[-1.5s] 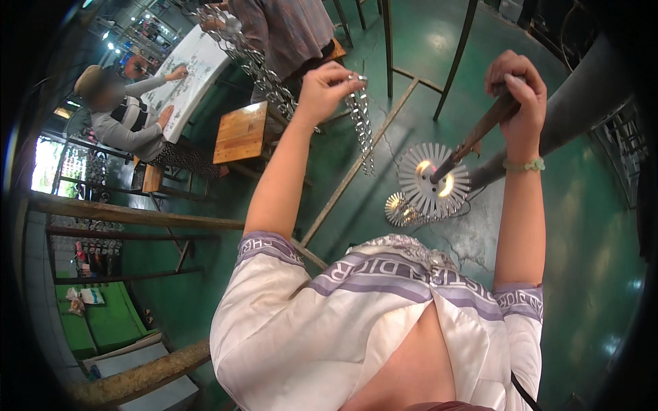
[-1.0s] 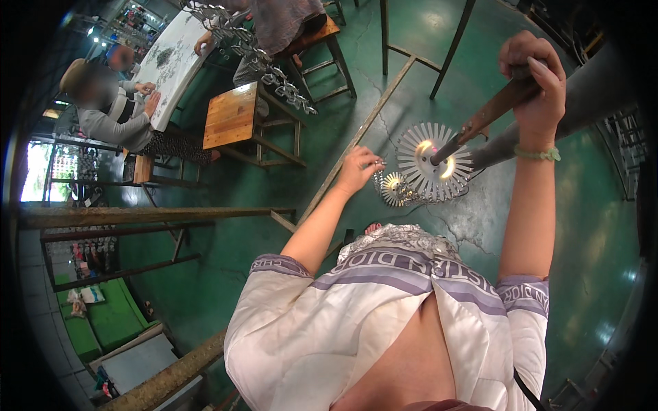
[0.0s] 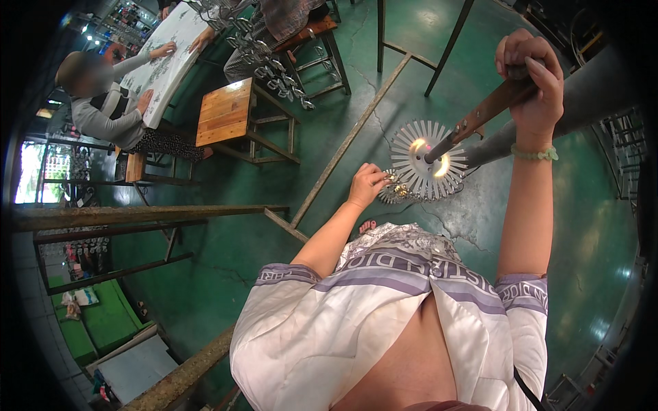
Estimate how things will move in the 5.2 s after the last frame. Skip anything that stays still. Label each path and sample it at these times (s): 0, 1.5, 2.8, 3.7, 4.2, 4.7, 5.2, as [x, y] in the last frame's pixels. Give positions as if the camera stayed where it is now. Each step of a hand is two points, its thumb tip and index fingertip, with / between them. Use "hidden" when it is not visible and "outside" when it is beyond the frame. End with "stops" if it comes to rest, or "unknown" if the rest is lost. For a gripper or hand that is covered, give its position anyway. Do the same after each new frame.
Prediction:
metal rack with two spoked discs and copper hook: [431, 158] [435, 165] [435, 188] [439, 172] [436, 170] [438, 172] [445, 174]
string of silver buckles: hidden hidden hidden [351, 144] [389, 194] [395, 193] hidden
left hand: [387, 182]/[387, 175] [375, 155]/[375, 147] unknown
right hand: [535, 68]/[518, 61] [533, 80]/[516, 69] [529, 82]/[513, 76] [529, 64]/[519, 73] [535, 70]/[520, 77] [535, 74]/[522, 80] [532, 76]/[520, 86]

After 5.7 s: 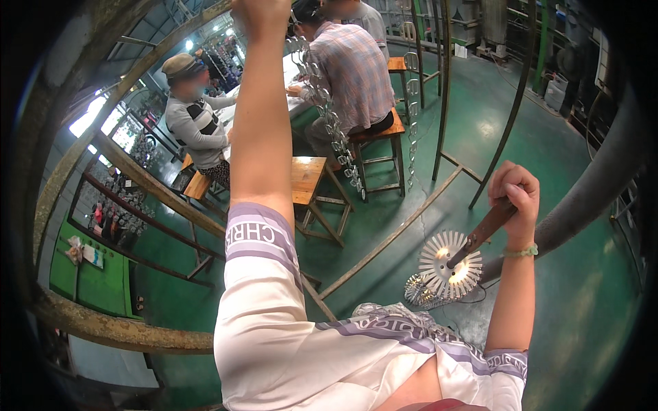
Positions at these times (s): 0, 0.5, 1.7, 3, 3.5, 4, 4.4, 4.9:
metal rack with two spoked discs and copper hook: [451, 264] [455, 262] [459, 243] [459, 253] [458, 255] [458, 253] [458, 251] [459, 248]
string of silver buckles: hidden hidden hidden hidden hidden [358, 152] [405, 244] [421, 285]
left hand: outside outside [416, 277]/[416, 271] outside outside [329, 38]/[323, 45] [401, 224]/[401, 216] [416, 279]/[417, 273]
right hand: [511, 187]/[507, 196] [517, 188]/[512, 193] [541, 182]/[521, 174] [528, 187]/[512, 184] [526, 188]/[510, 186] [532, 185]/[509, 176] [535, 187]/[512, 173] [539, 189]/[514, 173]

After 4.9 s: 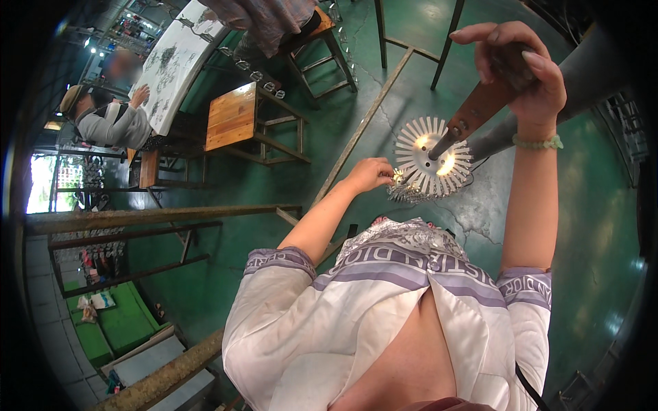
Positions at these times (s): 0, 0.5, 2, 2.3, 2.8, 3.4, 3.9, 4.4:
metal rack with two spoked discs and copper hook: [434, 155] [437, 154] [442, 169] [439, 164] [432, 158] [436, 159] [452, 164] [457, 180]
string of silver buckles: [245, 66] [245, 66] [193, 40] [294, 105] [385, 189] [401, 187] hidden hidden
right hand: [539, 63]/[495, 38] [533, 61]/[489, 41] [531, 64]/[479, 41] [531, 62]/[469, 31] [541, 62]/[485, 25] [541, 64]/[484, 26] [524, 67]/[470, 39] [524, 75]/[470, 49]

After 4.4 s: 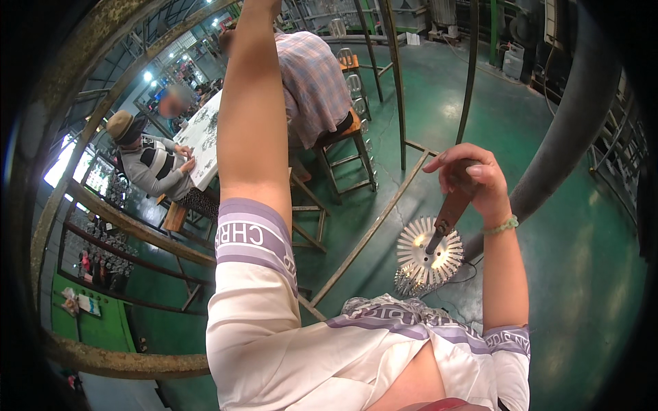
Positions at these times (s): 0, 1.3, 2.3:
metal rack with two spoked discs and copper hook: [430, 251] [411, 242] [411, 253]
string of silver buckles: [359, 103] [377, 248] [397, 275]
left hand: outside [379, 234]/[378, 229] [393, 267]/[391, 260]
right hand: [477, 173]/[443, 162] [481, 156]/[453, 124] [494, 166]/[443, 153]

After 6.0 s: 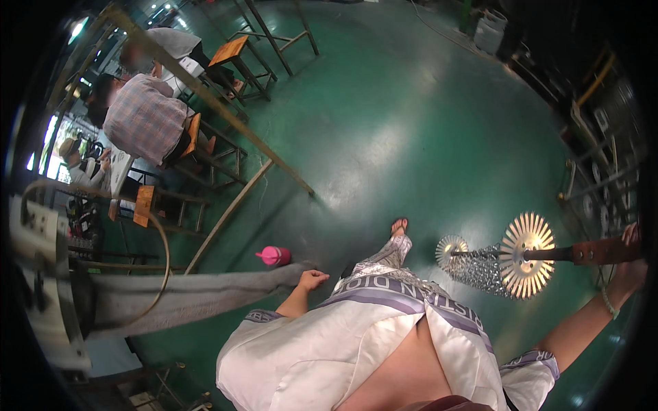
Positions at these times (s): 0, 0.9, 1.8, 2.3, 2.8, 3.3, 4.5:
metal rack with two spoked discs and copper hook: [527, 255] [525, 276] [468, 325] [232, 287] [128, 105] [166, 5] outside
left hand: [329, 275]/[325, 276] [337, 262]/[332, 262] [327, 165]/[325, 154] [251, 172]/[252, 163] [208, 76]/[212, 71] unknown

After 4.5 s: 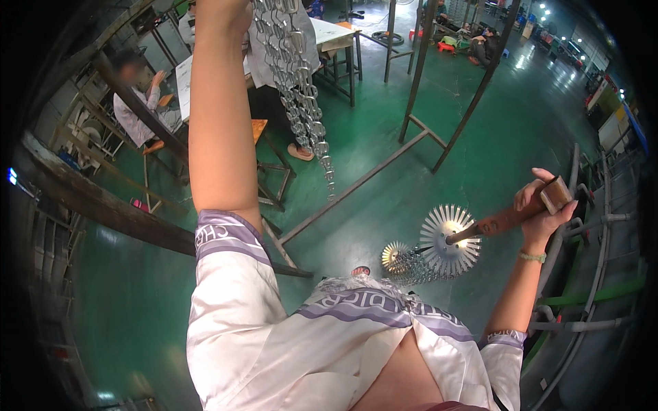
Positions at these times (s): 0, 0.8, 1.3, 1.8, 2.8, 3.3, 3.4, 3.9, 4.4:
metal rack with two spoked discs and copper hook: [451, 239] [468, 232] [471, 225] [471, 223] [468, 239] [467, 239] [467, 239] [465, 239] [465, 233]
string of silver buckles: hidden [395, 233] [417, 256] [420, 259] hidden hidden hidden hidden hidden
string of silver buckles: hidden hidden hidden hidden hidden [307, 53] [313, 66] [355, 128] [395, 222]
left hand: outside [397, 224]/[398, 219] [412, 254]/[414, 250] [415, 256]/[417, 252] outside outside outside outside [401, 211]/[402, 206]
right hand: [580, 203]/[533, 169] [578, 201]/[526, 179] [579, 208]/[528, 181] [579, 210]/[528, 183] [562, 208]/[520, 191] [562, 211]/[521, 191] [562, 210]/[521, 190] [562, 210]/[521, 185] [566, 207]/[520, 182]

